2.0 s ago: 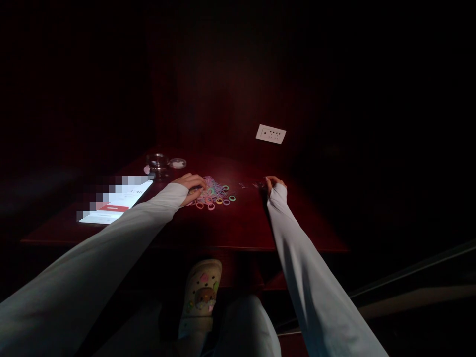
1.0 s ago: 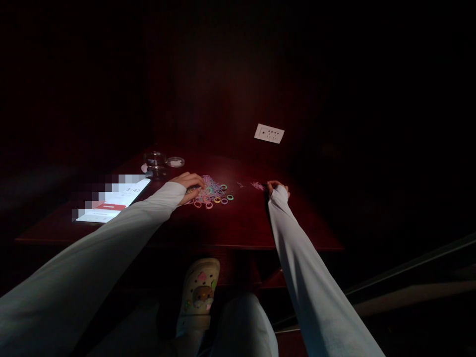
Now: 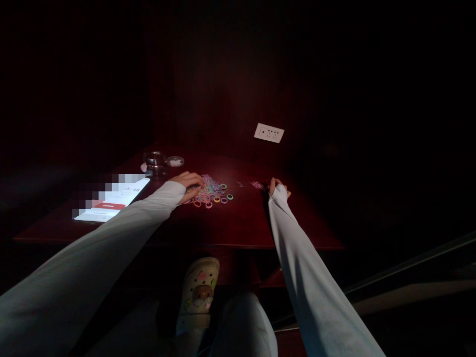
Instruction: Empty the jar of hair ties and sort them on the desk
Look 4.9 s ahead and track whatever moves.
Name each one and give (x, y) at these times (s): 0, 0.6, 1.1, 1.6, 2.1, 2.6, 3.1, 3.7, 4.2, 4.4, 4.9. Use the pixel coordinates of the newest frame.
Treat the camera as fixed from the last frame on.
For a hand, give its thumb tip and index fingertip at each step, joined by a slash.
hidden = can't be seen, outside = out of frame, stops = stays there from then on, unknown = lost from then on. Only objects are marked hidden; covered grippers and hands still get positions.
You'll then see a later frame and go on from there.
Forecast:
left hand: (200, 187)/(203, 188) (201, 190)/(208, 187) (206, 196)/(211, 195) (206, 197)/(210, 194) (206, 197)/(210, 194) (206, 197)/(209, 193) (205, 200)/(215, 189) (206, 196)/(214, 186) stops
right hand: (273, 177)/(268, 183) (226, 184)/(221, 183) (225, 188)/(215, 190) (227, 191)/(222, 191) (216, 194)/(219, 193) (217, 186)/(221, 189) (215, 186)/(219, 189) (219, 185)/(222, 188) (218, 185)/(221, 188) stops

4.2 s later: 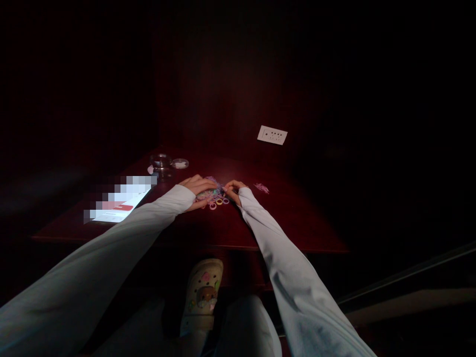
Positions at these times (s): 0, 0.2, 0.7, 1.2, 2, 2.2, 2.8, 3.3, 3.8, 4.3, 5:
small purple hair tie: hidden hidden hidden hidden hidden hidden hidden hidden (221, 192) (224, 189) (249, 186)
right hand: (221, 187)/(224, 190) (220, 186)/(223, 189) (222, 184)/(223, 187) (223, 184)/(224, 187) (217, 191)/(219, 189) (217, 191)/(219, 189) (217, 190)/(219, 192) (220, 191)/(222, 191) (220, 190)/(222, 191) (224, 187)/(226, 189) (249, 184)/(252, 189)

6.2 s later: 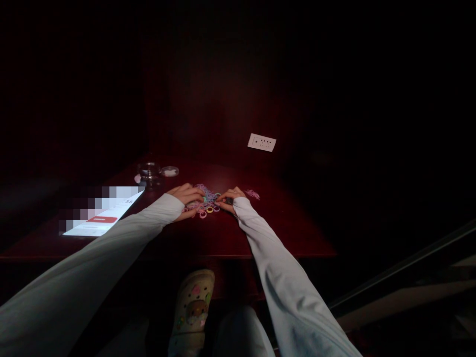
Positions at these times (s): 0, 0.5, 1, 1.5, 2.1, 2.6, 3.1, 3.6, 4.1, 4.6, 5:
small pink hair tie: hidden hidden hidden hidden (216, 196) (217, 193) (217, 191) (221, 198) (223, 196) (242, 185) (238, 189)
right hand: (213, 203)/(216, 201) (211, 201)/(212, 201) (215, 194)/(213, 196) (209, 204)/(213, 204) (211, 196)/(216, 199) (214, 191)/(217, 194) (216, 188)/(215, 192) (213, 200)/(221, 201) (216, 193)/(222, 199) (242, 181)/(243, 190) (238, 186)/(241, 192)

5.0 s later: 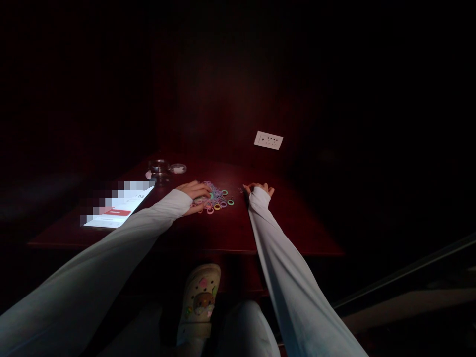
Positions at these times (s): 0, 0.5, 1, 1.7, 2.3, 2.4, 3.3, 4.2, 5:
small purple hair tie: hidden hidden hidden hidden hidden hidden (219, 195) (219, 194) (244, 189)
right hand: (245, 183)/(247, 190) (257, 179)/(252, 186) (219, 201)/(222, 199) (217, 196)/(219, 198) (217, 198)/(219, 196) (216, 198)/(218, 195) (215, 197)/(217, 197) (215, 193)/(219, 195) (246, 185)/(245, 188)

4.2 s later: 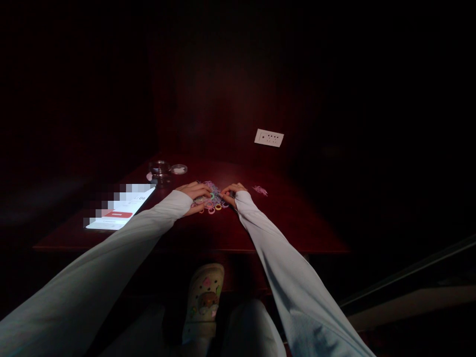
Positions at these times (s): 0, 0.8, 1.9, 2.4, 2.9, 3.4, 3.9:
small purple hair tie: (220, 193) (245, 188) hidden hidden hidden hidden hidden
right hand: (216, 193)/(220, 195) (247, 184)/(247, 187) (234, 181)/(232, 192) (224, 186)/(219, 201) (226, 183)/(228, 200) (228, 190)/(226, 205) (223, 209)/(225, 205)

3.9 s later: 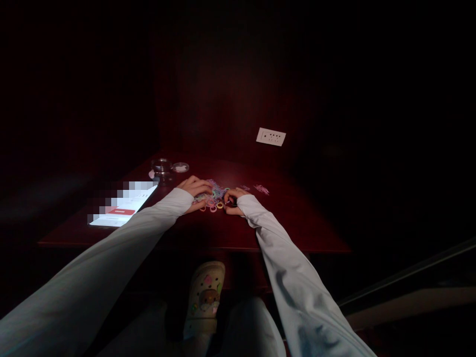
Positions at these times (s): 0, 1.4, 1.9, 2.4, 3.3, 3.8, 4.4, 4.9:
small purple hair tie: (225, 199) (247, 189) (246, 189) hidden hidden hidden hidden hidden
left hand: (206, 198)/(211, 194) (205, 200)/(211, 196) (206, 200)/(211, 195) (206, 199)/(211, 195) (193, 189)/(210, 185) (207, 195)/(213, 191) (208, 200)/(212, 198) (207, 194)/(211, 195)
right hand: (224, 207)/(227, 204) (250, 188)/(250, 188) unknown

